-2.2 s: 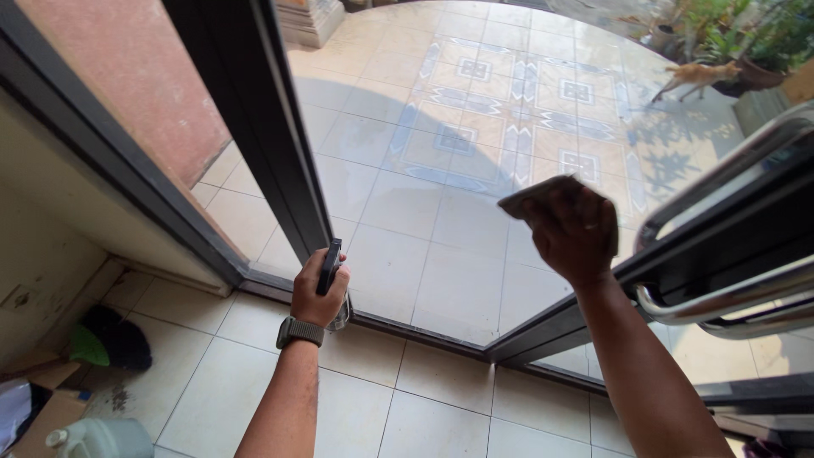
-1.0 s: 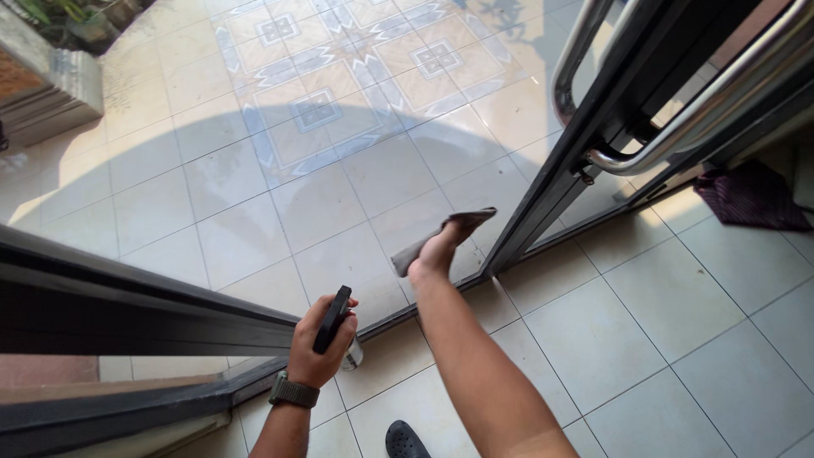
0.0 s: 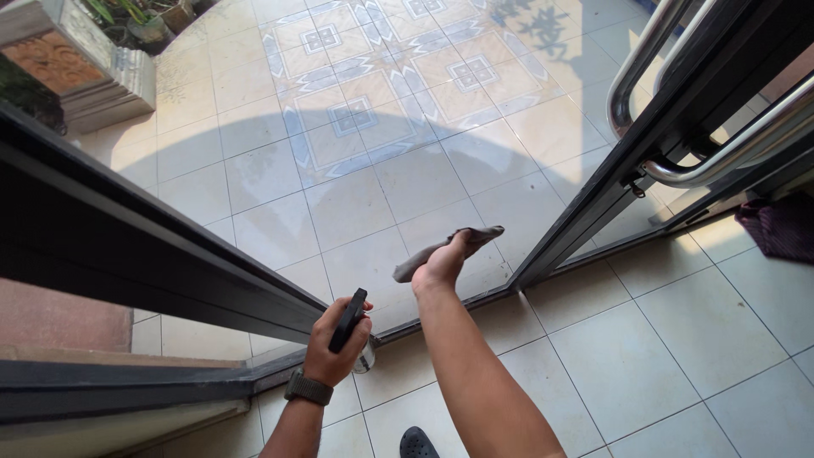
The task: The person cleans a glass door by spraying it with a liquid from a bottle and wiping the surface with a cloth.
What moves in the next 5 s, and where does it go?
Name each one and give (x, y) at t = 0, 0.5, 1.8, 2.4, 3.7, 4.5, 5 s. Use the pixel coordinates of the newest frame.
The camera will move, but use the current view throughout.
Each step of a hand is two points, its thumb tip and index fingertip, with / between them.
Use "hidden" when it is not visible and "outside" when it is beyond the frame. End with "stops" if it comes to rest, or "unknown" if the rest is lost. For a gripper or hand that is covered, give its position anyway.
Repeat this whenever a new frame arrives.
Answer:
spray bottle with black trigger head: (355, 332) (379, 372) (396, 415) (372, 384) outside outside outside
gray cleaning cloth: (445, 251) (433, 224) (429, 260) (518, 153) (356, 192) (409, 323) (285, 179)
left hand: (368, 320)/(368, 309) (381, 351)/(376, 338) (390, 394)/(380, 386) (370, 364)/(363, 352) outside outside outside
right hand: (470, 231)/(491, 233) (428, 240)/(403, 236) (428, 267)/(399, 277) (505, 177)/(492, 157) (351, 219)/(315, 195) (426, 280)/(391, 259) unknown

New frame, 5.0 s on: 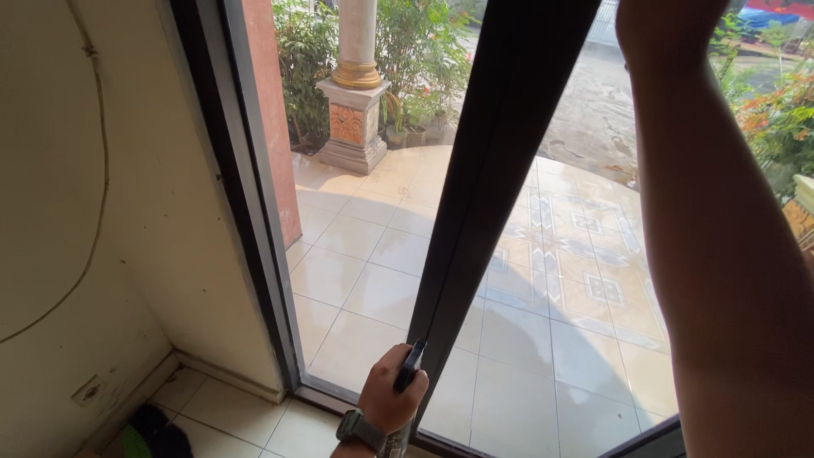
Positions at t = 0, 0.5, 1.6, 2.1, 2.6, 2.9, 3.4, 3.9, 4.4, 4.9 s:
spray bottle with black trigger head: (404, 397) (375, 375) (406, 424) (406, 395) (416, 389) (416, 412) (360, 381) (241, 297) (233, 274) (236, 275)
gray cleaning cloth: (621, 217) (657, 51) (497, 305) (583, 233) (714, 78) (554, 259) (527, 219) (465, 179) (410, 143) (385, 180)
left hand: (419, 370)/(415, 367) (390, 343)/(388, 337) (415, 389)/(411, 388) (418, 361)/(415, 359) (425, 356)/(424, 354) (425, 379)/(421, 376) (373, 351)/(371, 349) (259, 276)/(263, 274) (249, 257)/(255, 257) (251, 258)/(256, 257)

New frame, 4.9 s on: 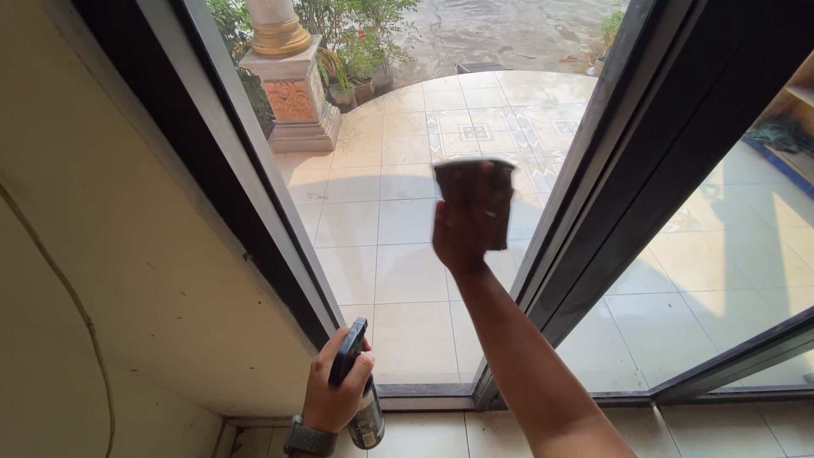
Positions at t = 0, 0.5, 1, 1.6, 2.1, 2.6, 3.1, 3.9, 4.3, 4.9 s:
spray bottle with black trigger head: (360, 385) (355, 403) (330, 431) (428, 408) (578, 371) (673, 361) (779, 329) outside outside outside
gray cleaning cloth: (474, 197) (481, 243) (432, 151) (547, 218) outside (669, 272) (740, 404) outside outside outside
left hand: (366, 356)/(366, 351) (359, 371)/(359, 365) (334, 395)/(332, 392) (433, 373)/(431, 365) (578, 336)/(569, 329) (677, 328)/(665, 322) (794, 298)/(781, 287) outside outside outside
right hand: (441, 207)/(459, 176) (475, 249)/(453, 239) (408, 169)/(395, 134) (545, 234)/(521, 232) (761, 45)/outside (665, 277)/(666, 254) (753, 390)/(731, 373) outside outside outside

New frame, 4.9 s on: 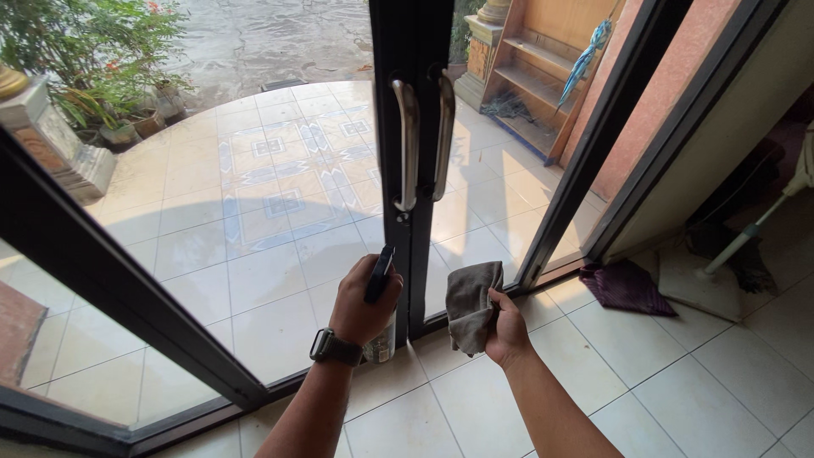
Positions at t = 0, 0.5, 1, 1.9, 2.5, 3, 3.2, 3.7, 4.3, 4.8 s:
spray bottle with black trigger head: (380, 308) (503, 232) (530, 167) (602, 140) (551, 144) (540, 157) (551, 153) (496, 108) (476, 95) (473, 93)
gray cleaning cloth: (473, 305) (576, 261) (593, 216) (598, 192) (602, 197) (577, 188) (587, 156) (598, 107) (464, 146) (468, 38)
left hand: (397, 277)/(391, 272) (514, 206)/(505, 201) (540, 145)/(532, 148) (608, 131)/(601, 128) (549, 127)/(542, 129) (535, 140)/(530, 145) (550, 134)/(545, 136) (496, 97)/(493, 96) (480, 83)/(476, 83) (476, 74)/(473, 77)
right hand: (491, 289)/(472, 284) (596, 247)/(573, 244) (611, 202)/(596, 197) (607, 179)/(593, 175) (610, 183)/(594, 182) (584, 173)/(570, 173) (599, 145)/(587, 143) (586, 102)/(601, 106) (455, 161)/(446, 151) (459, 62)/(447, 54)

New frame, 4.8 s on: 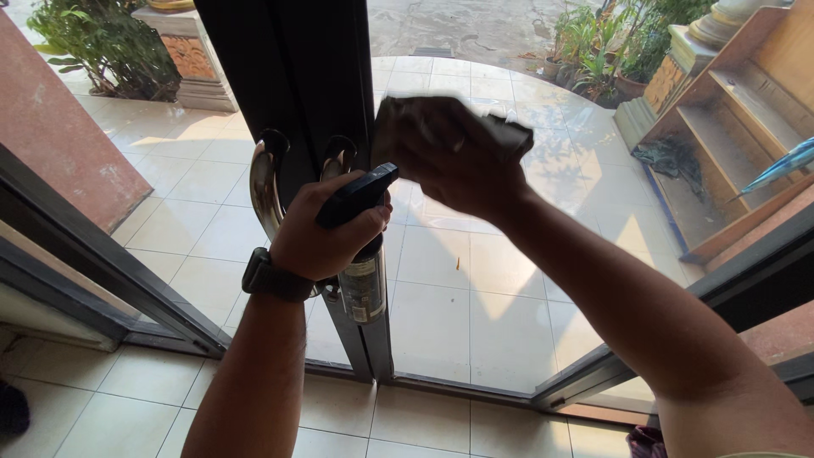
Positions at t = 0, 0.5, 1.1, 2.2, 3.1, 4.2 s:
spray bottle with black trigger head: (361, 244) (369, 258) (383, 266) (399, 244) (400, 228) (389, 234)
gray cleaning cloth: (448, 131) (445, 204) (535, 1) outside (558, 152) (617, 291)
left hand: (383, 216)/(386, 214) (384, 213)/(385, 209) (397, 216)/(397, 211) (422, 206)/(417, 204) (426, 185)/(423, 170) (399, 192)/(401, 181)
right hand: (423, 163)/(390, 149) (420, 221)/(394, 205) (451, 77)/(434, 11) (747, 198)/outside (518, 175)/(499, 157) (571, 283)/(608, 268)

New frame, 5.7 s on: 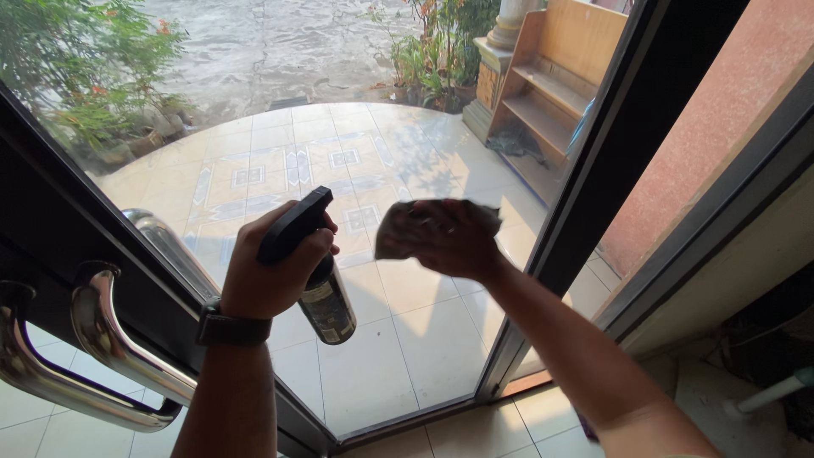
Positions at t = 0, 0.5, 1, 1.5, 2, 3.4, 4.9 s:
spray bottle with black trigger head: (315, 270) (249, 314) (238, 341) (224, 340) (223, 345) (213, 316) (154, 329)
gray cleaning cloth: (435, 226) (509, 223) (432, 329) (428, 276) (377, 318) (535, 81) outside
left hand: (325, 235)/(330, 226) (261, 285)/(269, 275) (252, 324)/(260, 315) (238, 326)/(247, 317) (238, 332)/(246, 322) (213, 279)/(218, 272) (137, 269)/(151, 254)
right hand: (408, 238)/(386, 231) (483, 232)/(516, 205) (447, 320)/(459, 326) (400, 278)/(442, 271) (378, 306)/(409, 313) (486, 114)/(508, 56) outside

